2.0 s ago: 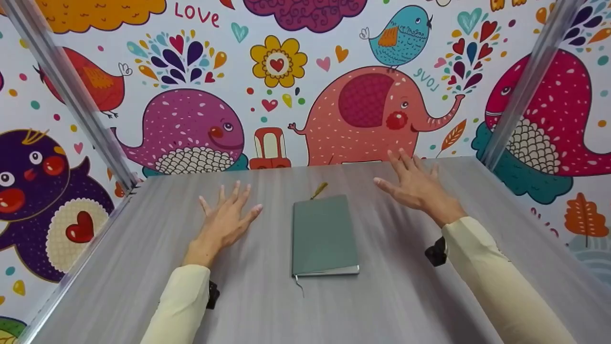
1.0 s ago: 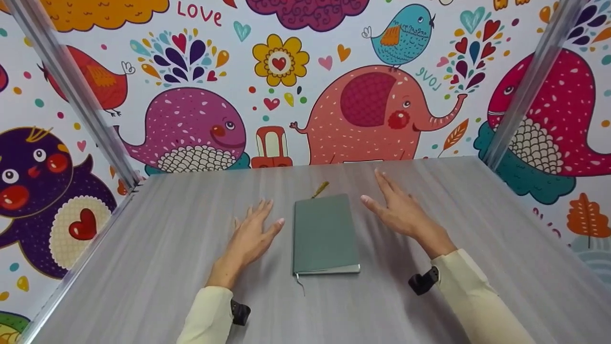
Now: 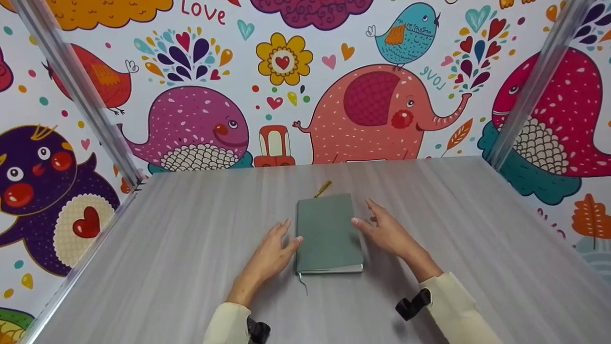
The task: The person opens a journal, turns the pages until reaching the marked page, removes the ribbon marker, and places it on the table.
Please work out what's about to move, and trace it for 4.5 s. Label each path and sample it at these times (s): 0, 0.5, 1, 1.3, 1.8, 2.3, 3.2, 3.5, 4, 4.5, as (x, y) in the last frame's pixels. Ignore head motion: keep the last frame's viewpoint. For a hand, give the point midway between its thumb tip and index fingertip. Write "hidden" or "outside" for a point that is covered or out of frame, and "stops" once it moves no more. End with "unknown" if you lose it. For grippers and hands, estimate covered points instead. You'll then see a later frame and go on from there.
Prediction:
left hand: (295, 232) (300, 236) (307, 235) (311, 236) (323, 247) (332, 251) unknown
right hand: (359, 214) (353, 223) (350, 230) (349, 232) (350, 234) (350, 233) (353, 233) (352, 229) stops

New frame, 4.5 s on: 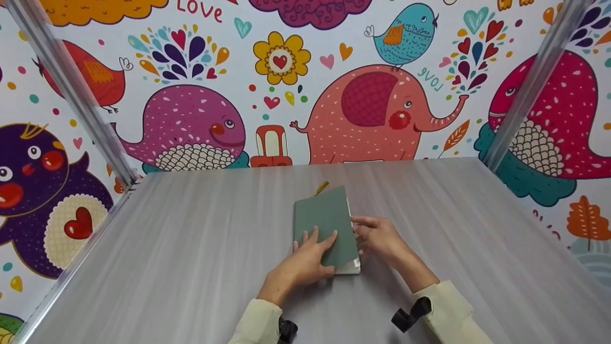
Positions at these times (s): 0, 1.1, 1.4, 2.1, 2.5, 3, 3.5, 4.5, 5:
green journal: (325, 233) (324, 232) (324, 232) (323, 232) (323, 232) (322, 234) (321, 235) (310, 235) (306, 234)
left hand: (336, 254) (333, 246) (330, 244) (326, 235) (324, 232) (312, 232) (300, 231) (271, 233) (264, 236)
right hand: (351, 228) (345, 228) (343, 237) (343, 251) stops

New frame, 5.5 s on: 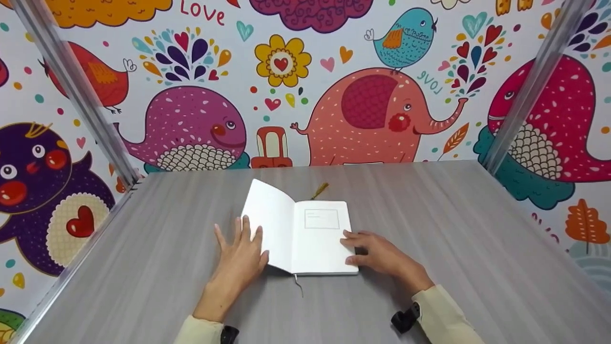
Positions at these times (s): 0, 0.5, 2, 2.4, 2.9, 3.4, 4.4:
left hand: (263, 244) (277, 254) (299, 251) unknown
right hand: (344, 255) (344, 255) (343, 255) (343, 255) (333, 268) (335, 268) (344, 262)

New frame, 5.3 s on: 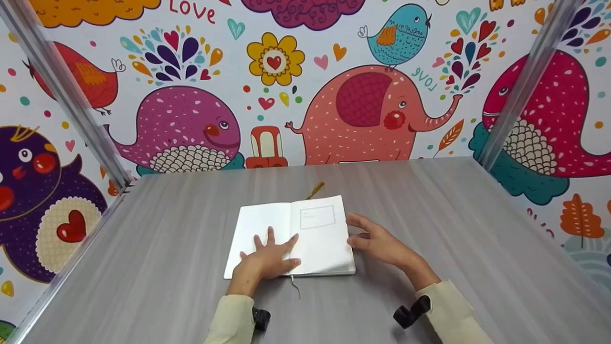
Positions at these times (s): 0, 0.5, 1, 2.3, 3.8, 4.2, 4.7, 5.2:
right hand: (346, 231) (349, 237) (346, 243) (339, 236) (313, 236) (301, 235) (283, 247) (275, 260)

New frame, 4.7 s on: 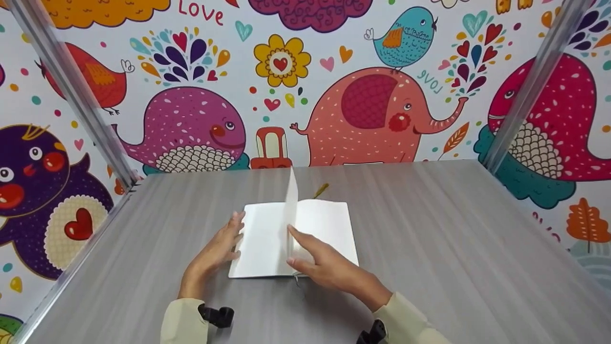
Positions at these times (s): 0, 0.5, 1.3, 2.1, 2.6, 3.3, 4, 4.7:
left hand: (241, 218) (233, 217) (245, 223) (266, 244) (271, 251) (276, 254) (277, 254) unknown
right hand: (288, 247) (280, 260) (280, 279) (287, 281) unknown

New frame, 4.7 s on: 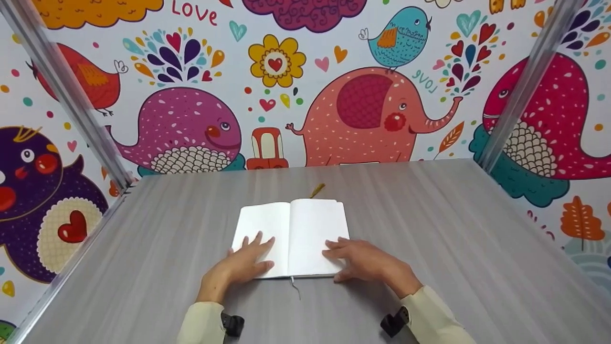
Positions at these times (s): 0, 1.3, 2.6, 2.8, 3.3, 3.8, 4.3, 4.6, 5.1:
right hand: (328, 271) (329, 271) (330, 270) (331, 269) (336, 264) (337, 255) (341, 247) (334, 242) (338, 235)

